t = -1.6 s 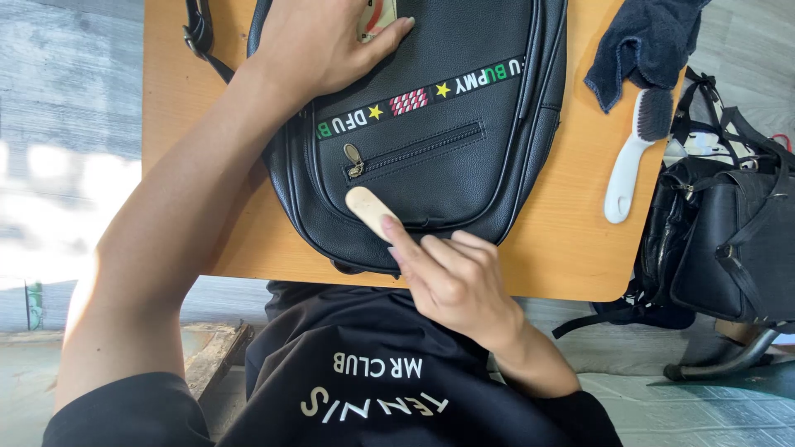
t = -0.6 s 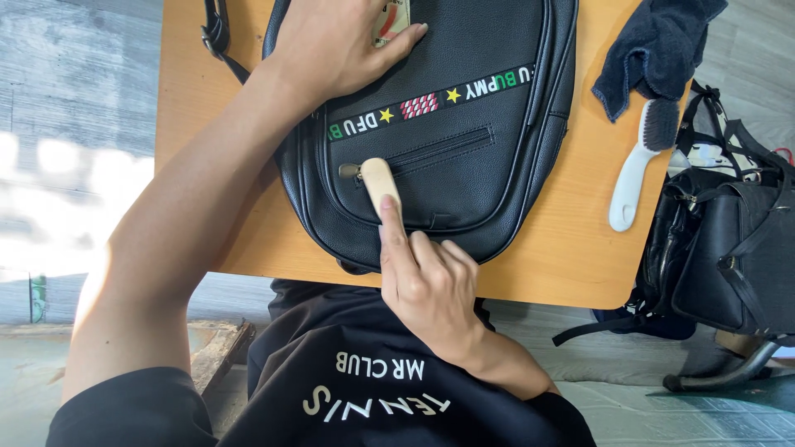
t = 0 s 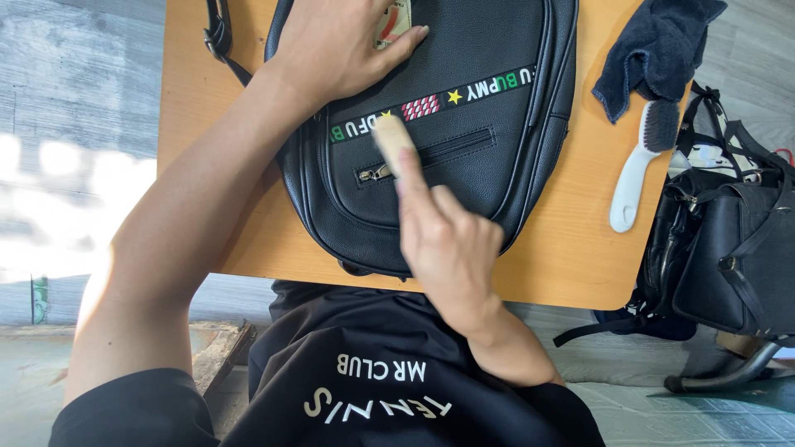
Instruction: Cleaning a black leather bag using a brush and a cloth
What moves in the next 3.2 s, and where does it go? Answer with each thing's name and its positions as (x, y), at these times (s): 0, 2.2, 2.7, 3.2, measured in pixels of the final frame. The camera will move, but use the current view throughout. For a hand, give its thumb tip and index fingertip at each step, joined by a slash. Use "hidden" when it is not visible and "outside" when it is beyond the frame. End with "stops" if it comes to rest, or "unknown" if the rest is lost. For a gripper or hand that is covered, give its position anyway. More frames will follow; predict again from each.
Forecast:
wooden brush: (400, 151) (456, 187) (502, 195) (598, 159)
right hand: (402, 192)/(404, 151) (471, 216)/(467, 187) (529, 231)/(525, 213) (590, 182)/(615, 155)

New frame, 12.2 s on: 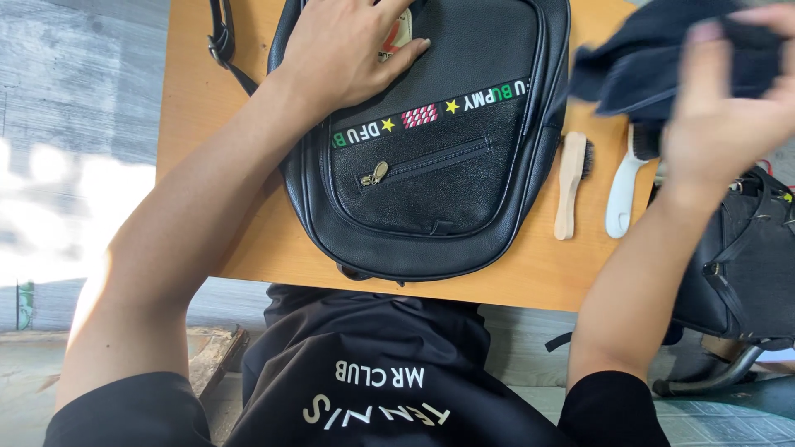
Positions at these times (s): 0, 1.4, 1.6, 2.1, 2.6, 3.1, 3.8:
black leather backpack: (420, 119) (420, 119) (420, 119) (429, 32) (257, 39) (383, 87) (434, 130)
dark blue cloth: (671, 60) (656, 50) (653, 50) (648, 56) (660, 56) stops
right hand: (704, 26)/(723, 21) (637, 71)/(682, 36) (639, 68)/(675, 38) (641, 65)/(670, 38) (639, 55)/(667, 21) (576, 75)/(604, 28) (585, 66)/(582, 70)

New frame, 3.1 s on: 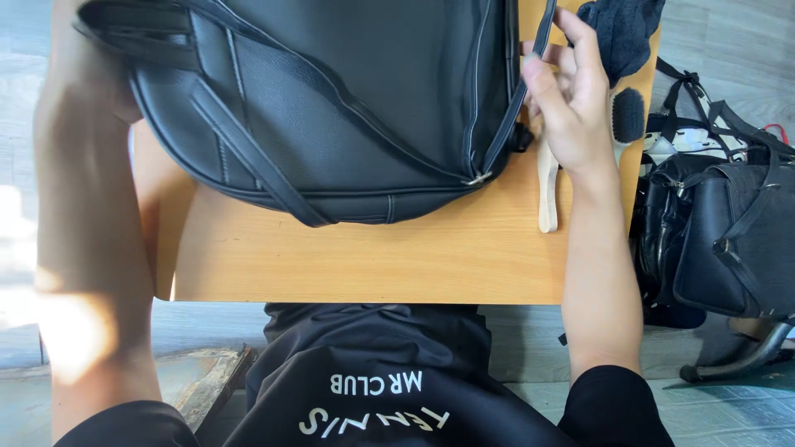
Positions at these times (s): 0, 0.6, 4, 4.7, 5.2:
black leather backpack: (342, 99) (381, 131) stops
wooden brush: (548, 180) (548, 180) (506, 55) (443, 99) (430, 119)
left hand: (143, 18)/(144, 10) (341, 117)/(294, 99) unknown
right hand: (529, 65)/(552, 14) (536, 54)/(537, 59) (504, 75)/(526, 30) (455, 121)/(444, 93) (448, 135)/(436, 105)

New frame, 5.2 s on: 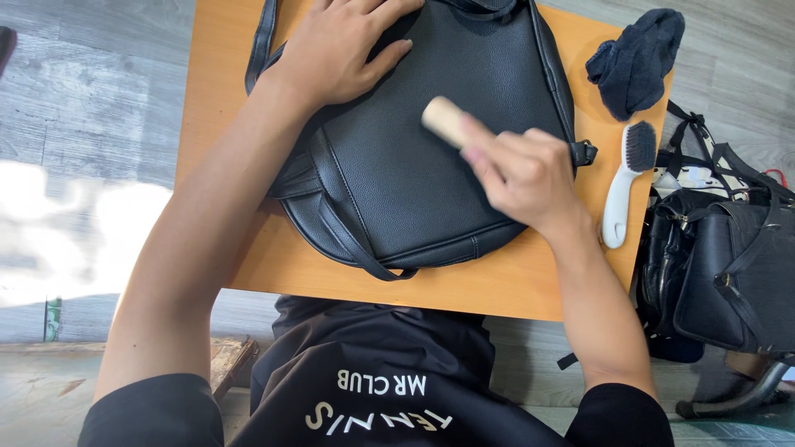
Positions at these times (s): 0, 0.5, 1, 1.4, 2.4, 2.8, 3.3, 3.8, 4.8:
wooden brush: (458, 130) (465, 121) (478, 110) (474, 114) (458, 130) (464, 123) (467, 128) (459, 132) (439, 155)
right hand: (473, 146)/(466, 117) (476, 140)/(469, 111) (483, 135)/(479, 105) (487, 135)/(482, 104) (475, 144)/(468, 118) (476, 139)/(470, 113) (469, 150)/(468, 119) (472, 150)/(468, 122) (459, 163)/(455, 135)

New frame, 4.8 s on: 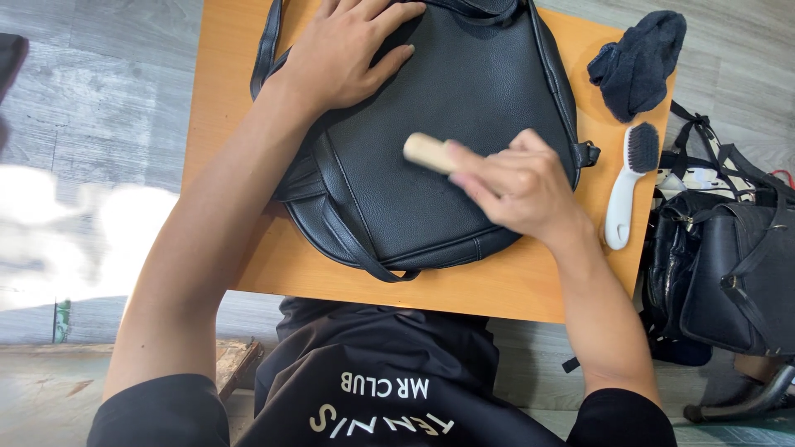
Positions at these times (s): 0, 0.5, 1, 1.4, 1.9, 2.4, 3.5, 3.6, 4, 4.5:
wooden brush: (441, 158) (479, 119) (442, 162) (425, 183) (443, 149) (468, 125) (421, 184) (451, 142) (480, 125) (487, 111)
right hand: (461, 165)/(456, 138) (485, 142)/(483, 111) (460, 170)/(454, 142) (445, 188)/(437, 161) (458, 170)/(455, 138) (471, 153)/(466, 128) (443, 194)/(428, 172) (466, 163)/(457, 139) (486, 141)/(493, 105) (498, 129)/(500, 96)

